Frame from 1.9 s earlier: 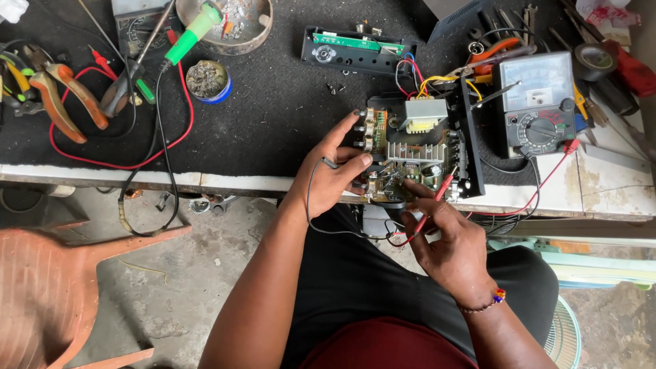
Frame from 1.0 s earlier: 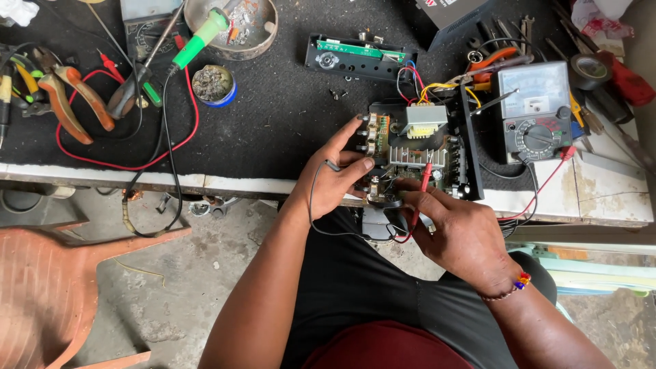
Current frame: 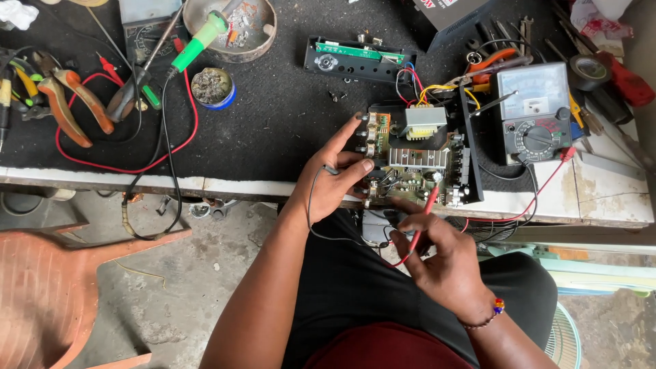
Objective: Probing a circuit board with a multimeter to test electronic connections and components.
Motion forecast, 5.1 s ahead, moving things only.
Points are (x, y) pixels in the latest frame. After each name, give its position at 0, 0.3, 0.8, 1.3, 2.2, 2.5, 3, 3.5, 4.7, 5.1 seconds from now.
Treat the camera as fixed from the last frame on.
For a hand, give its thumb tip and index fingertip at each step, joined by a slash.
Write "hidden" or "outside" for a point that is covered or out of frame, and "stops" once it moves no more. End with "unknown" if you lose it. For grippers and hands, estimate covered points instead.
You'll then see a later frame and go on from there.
red multimeter probe: (426, 209) (441, 192) (404, 217) (407, 221) (406, 223) (406, 226) (406, 226) (406, 227) (517, 166) (502, 167)
left hand: (370, 164)/(359, 115) (370, 163)/(359, 114) (371, 163)/(361, 114) (371, 164)/(360, 114) (370, 168)/(364, 136) stops
right hand: (396, 239)/(403, 231) (404, 220)/(416, 215) (397, 243)/(381, 235) (397, 245)/(381, 237) (396, 250)/(379, 240) (387, 246)/(377, 240) (386, 247)/(377, 240) (387, 248)/(378, 243) (458, 183)/(483, 178) (455, 180)/(480, 173)

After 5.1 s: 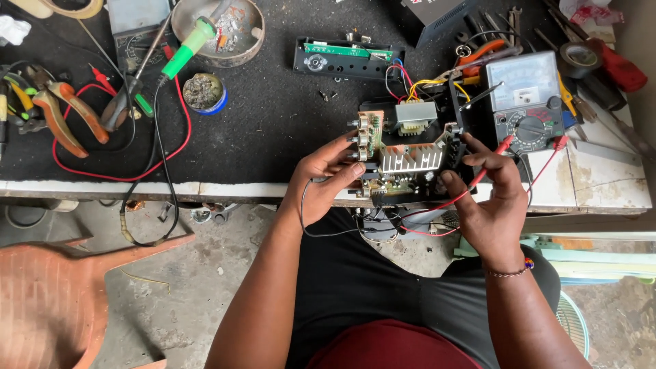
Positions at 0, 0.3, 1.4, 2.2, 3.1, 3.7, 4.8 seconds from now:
red multimeter probe: (492, 159) (505, 152) (504, 157) (509, 165) (510, 165) (510, 166) (512, 160)
black multimeter probe: (338, 175) (334, 176) (338, 179) (361, 174) (358, 179) (355, 181) (339, 185)
left hand: (363, 169)/(356, 134) (361, 169)/(356, 134) (369, 169)/(351, 127) (378, 144)/(361, 129) (380, 158)/(364, 134) (378, 161)/(363, 133) (371, 172)/(359, 148)

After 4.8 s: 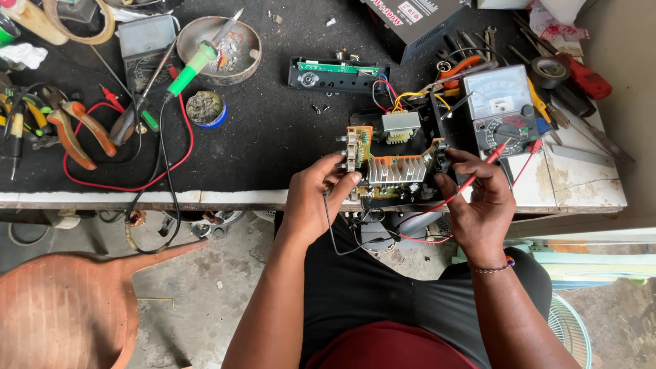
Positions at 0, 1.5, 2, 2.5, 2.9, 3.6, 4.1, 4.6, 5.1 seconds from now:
circuit board with heatsink: (396, 170) (397, 171) (398, 171) (396, 165) (401, 167) (400, 171) (395, 168) (399, 161) (412, 166)
red multimeter probe: (488, 161) (489, 163) (493, 163) (497, 165) (497, 174) (495, 176) (488, 171) (492, 165) (497, 167)
black multimeter probe: (331, 189) (346, 186) (342, 184) (328, 184) (327, 187) (328, 190) (324, 184) (329, 179) (341, 194)
left hand: (360, 175)/(349, 154) (369, 159)/(352, 149) (371, 161)/(356, 147) (356, 160)/(347, 145) (361, 161)/(350, 143) (361, 163)/(350, 144) (355, 157)/(345, 141) (361, 152)/(357, 137) (376, 173)/(377, 146)
right hand: (437, 176)/(458, 169) (436, 179)/(457, 172) (439, 179)/(460, 173) (445, 181)/(471, 171) (450, 186)/(474, 174) (451, 188)/(474, 177) (443, 182)/(462, 173) (444, 177)/(465, 169) (454, 180)/(478, 164)

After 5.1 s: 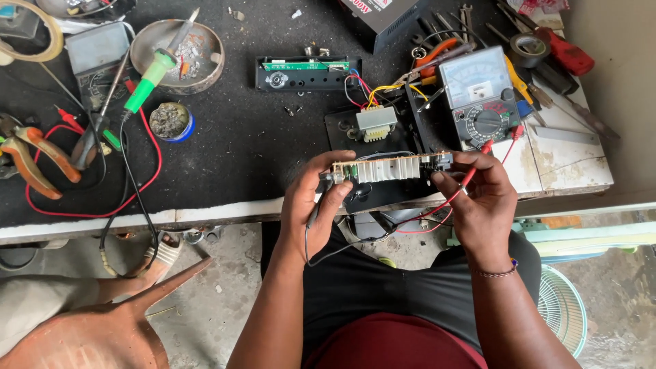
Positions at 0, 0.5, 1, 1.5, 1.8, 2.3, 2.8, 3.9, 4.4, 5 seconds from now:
red multimeter probe: (478, 162) (475, 163) (483, 165) (484, 165) (485, 165) (483, 165) (476, 165) (484, 165) (480, 171) (487, 173)
black multimeter probe: (316, 208) (312, 209) (316, 211) (318, 214) (318, 215) (317, 215) (305, 195) (305, 205) (295, 201) (310, 225)
left hand: (350, 183)/(349, 154) (345, 179)/(342, 153) (350, 178)/(345, 151) (351, 181)/(346, 151) (350, 182)/(346, 153) (350, 181)/(345, 152) (338, 165)/(328, 144) (350, 174)/(336, 146) (346, 169)/(332, 136) (334, 193)/(331, 153)
right hand: (435, 178)/(458, 160) (433, 180)/(452, 161) (440, 180)/(461, 159) (442, 182)/(462, 160) (443, 180)/(462, 160) (441, 181)/(460, 161) (436, 178)/(455, 155) (442, 181)/(463, 151) (444, 184)/(465, 150) (435, 196)/(448, 186)

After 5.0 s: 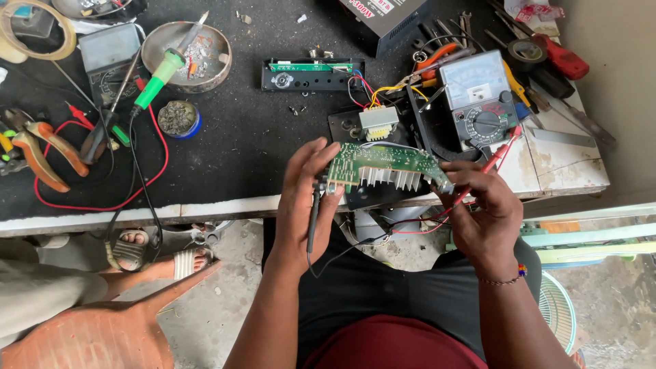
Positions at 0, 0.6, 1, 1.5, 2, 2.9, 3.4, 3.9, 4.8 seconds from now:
circuit board with heatsink: (387, 166) (381, 168) (372, 168) (374, 169) (374, 168) (372, 167) (371, 168) (373, 163) (376, 164)
red multimeter probe: (486, 168) (471, 168) (452, 175) (441, 179) (445, 178) (411, 227) (451, 170) (414, 184) (409, 184)
black multimeter probe: (314, 216) (302, 228) (291, 216) (295, 218) (305, 211) (374, 238) (315, 169) (343, 183) (347, 186)
left hand: (337, 185)/(335, 146) (326, 211)/(335, 174) (316, 222)/(330, 178) (323, 200)/(334, 176) (318, 183)/(323, 170) (363, 235)/(374, 217) (341, 173)/(339, 156) (364, 185)/(365, 171) (366, 184)/(369, 172)
right hand: (435, 192)/(447, 181) (433, 185)/(433, 186) (424, 198)/(424, 194) (406, 205)/(408, 196) (408, 204)/(412, 191) (386, 258)/(384, 246) (449, 180)/(446, 156) (405, 189)/(404, 172) (402, 186)/(404, 176)

